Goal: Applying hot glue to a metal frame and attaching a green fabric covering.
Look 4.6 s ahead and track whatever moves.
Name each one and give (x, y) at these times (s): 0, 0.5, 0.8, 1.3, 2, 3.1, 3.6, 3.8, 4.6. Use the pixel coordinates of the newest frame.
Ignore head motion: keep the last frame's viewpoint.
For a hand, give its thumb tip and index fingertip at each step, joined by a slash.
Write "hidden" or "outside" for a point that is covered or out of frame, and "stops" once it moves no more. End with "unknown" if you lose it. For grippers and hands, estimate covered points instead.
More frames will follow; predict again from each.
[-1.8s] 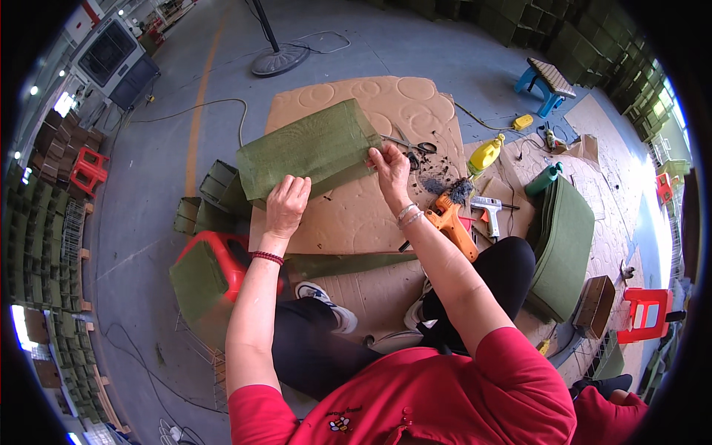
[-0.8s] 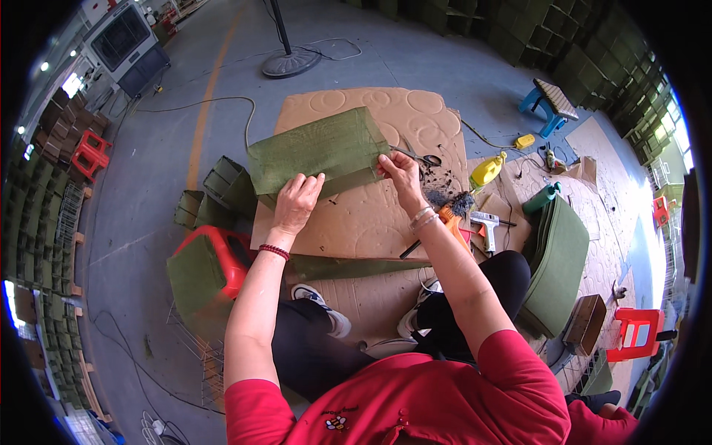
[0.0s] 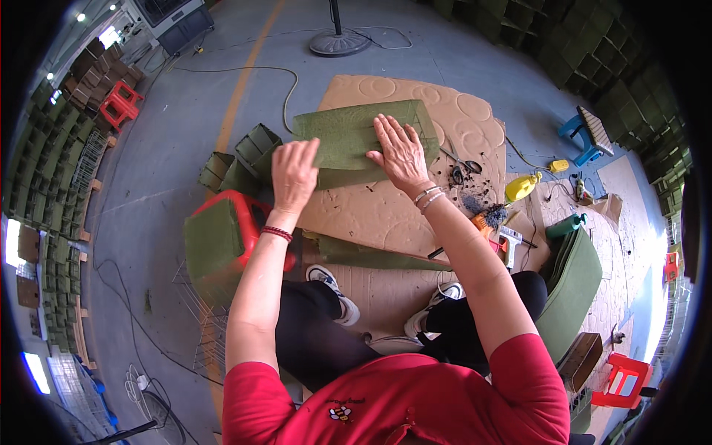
orange hot glue gun: (484, 225) (484, 225) (484, 225) (484, 225) (484, 225) (484, 225) (484, 225) (486, 232) (523, 235)
left hand: (312, 164)/(318, 142) (300, 170)/(302, 167) (301, 179)/(303, 177) (300, 181)/(304, 177) (292, 175)/(293, 169) (362, 166)/(379, 134) (360, 158)/(384, 140) (373, 164)/(388, 142) (378, 158)/(385, 135)

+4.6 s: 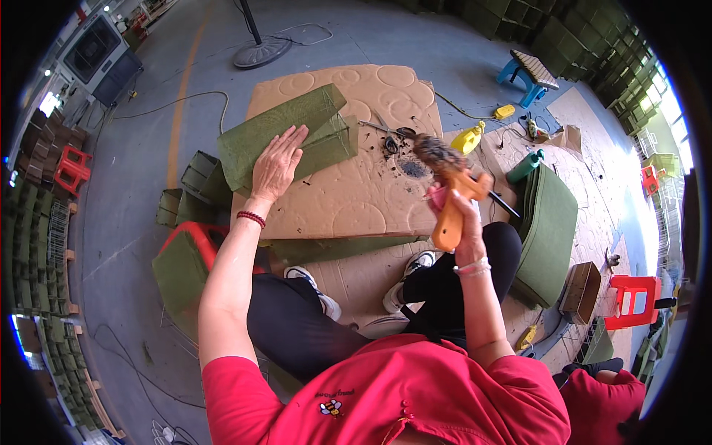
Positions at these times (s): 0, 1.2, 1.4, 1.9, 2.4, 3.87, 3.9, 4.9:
orange hot glue gun: (455, 181) (344, 180) (346, 180) (353, 178) (357, 177) (380, 172) (380, 172) (388, 171)
left hand: (303, 152)/(306, 128) (280, 137)/(284, 130) stops
right hand: (449, 196)/(445, 179) (339, 199)/(336, 192) (343, 198)/(339, 191) (350, 195)/(347, 187) (355, 193)/(352, 186) (376, 187)/(373, 180) (377, 186)/(374, 180) unknown

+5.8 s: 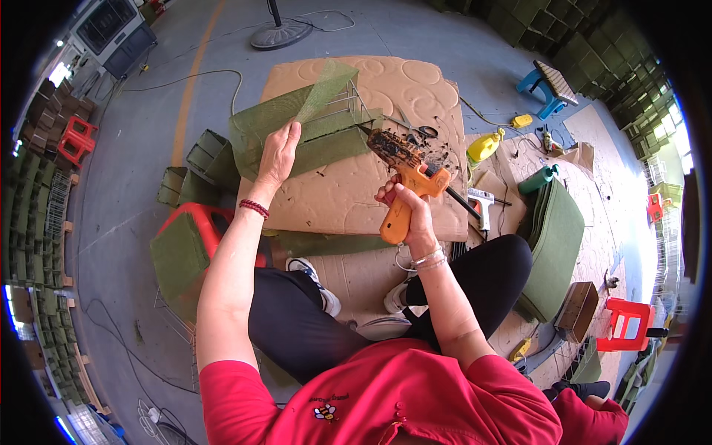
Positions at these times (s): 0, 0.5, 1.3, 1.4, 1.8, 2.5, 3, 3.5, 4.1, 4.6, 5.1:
orange hot glue gun: (412, 176) (401, 178) (389, 181) (388, 181) (384, 181) (365, 182) (356, 183) (363, 183) (353, 183) (346, 182) (340, 184)
left hand: (298, 121)/(301, 116) (298, 121)/(301, 116) (293, 118)/(298, 126) (291, 116)/(298, 121) (292, 113)/(296, 126) (300, 106)/(301, 112) (304, 104)/(306, 114) (306, 106)/(308, 118) stops
right hand: (397, 186)/(394, 181) (389, 191)/(385, 184) (375, 193)/(371, 184) (375, 194)/(371, 184) (371, 196)/(367, 187) (353, 199)/(350, 189) (347, 201)/(342, 191) (353, 199)/(349, 191) (342, 201)/(338, 192) (337, 201)/(332, 192) (332, 202)/(326, 194)

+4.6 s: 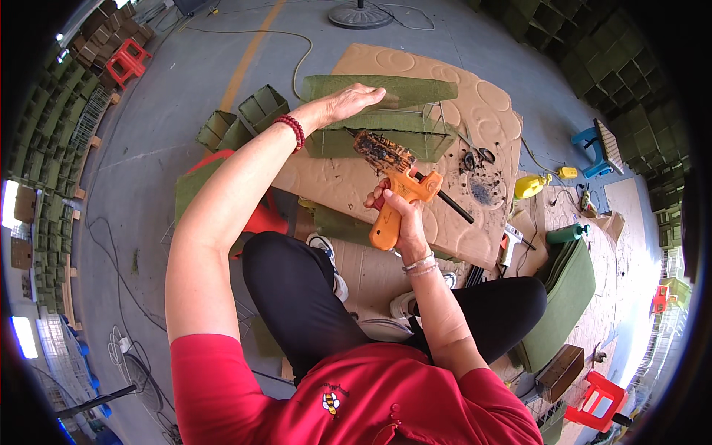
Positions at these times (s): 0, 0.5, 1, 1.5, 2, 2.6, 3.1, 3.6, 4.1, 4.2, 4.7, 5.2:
orange hot glue gun: (400, 178) (394, 178) (387, 176) (377, 174) (368, 175) (371, 174) (375, 176) (389, 181) (401, 183) (398, 182) (419, 189) (479, 199)
left hand: (388, 92)/(385, 102) (388, 90)/(383, 101) (388, 90)/(387, 100) (387, 91)/(383, 99) (387, 90)/(383, 96) (386, 88)/(377, 106) (383, 91)/(384, 98) (384, 92)/(383, 100) (385, 92)/(379, 102) (385, 92)/(379, 102) (384, 94)/(379, 100) (387, 107)/(383, 114)
right hand: (386, 193)/(383, 183) (382, 192)/(377, 183) (373, 191)/(369, 182) (363, 189)/(359, 181) (354, 190)/(352, 180) (356, 189)/(354, 181) (360, 192)/(358, 182) (376, 195)/(373, 187) (386, 197)/(383, 189) (384, 195)/(382, 186) (405, 203)/(400, 193) (465, 214)/(483, 210)

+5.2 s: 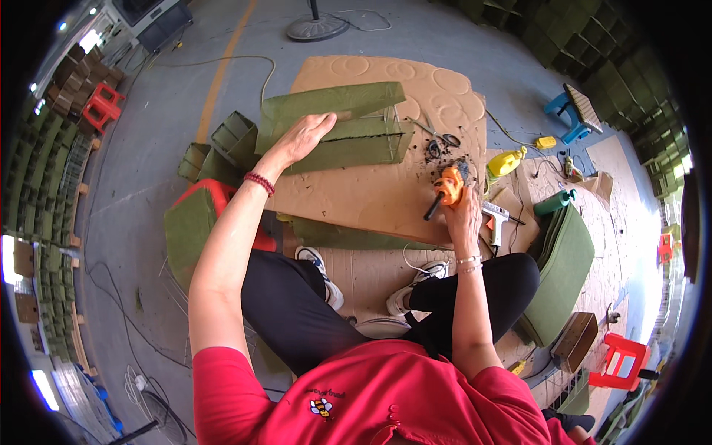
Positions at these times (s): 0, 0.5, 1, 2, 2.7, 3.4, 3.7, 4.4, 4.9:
orange hot glue gun: (452, 185) (427, 200) stops
left hand: (340, 114)/(341, 121) (346, 139)/(354, 122) (341, 154)/(355, 138) (382, 154)/(403, 142) (383, 153)/(407, 138) (382, 156)/(404, 139) (384, 157)/(404, 139) (385, 157)/(402, 140) (384, 156)/(395, 144)
right hand: (440, 202)/(458, 195) (407, 155)/(411, 145) (393, 145)/(397, 144) (391, 144)/(395, 150) (392, 147)/(396, 151) (401, 146)/(404, 148) (398, 144)/(390, 152) (395, 144)/(391, 149) (406, 110)/(408, 101)

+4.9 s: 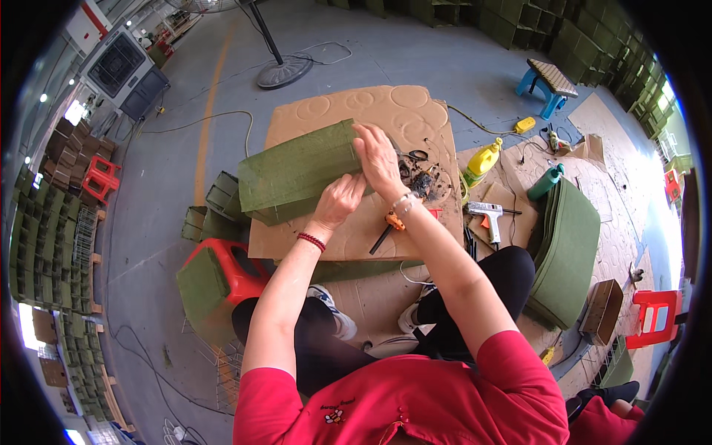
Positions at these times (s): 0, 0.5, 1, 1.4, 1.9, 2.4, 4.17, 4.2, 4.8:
left hand: (354, 188)/(360, 175) (358, 197)/(354, 189) (344, 176)/(355, 186) (346, 177)/(356, 194) (341, 179)/(353, 192) (330, 184)/(343, 204) (309, 190)/(331, 208) (308, 190)/(331, 208) (296, 202)/(314, 222)
right hand: (360, 141)/(361, 132) (339, 155)/(341, 129) (339, 155)/(342, 130) (341, 153)/(345, 129) (323, 151)/(328, 126) (323, 152)/(330, 128) (300, 158)/(304, 134) (300, 158)/(304, 134) (303, 160)/(309, 138)

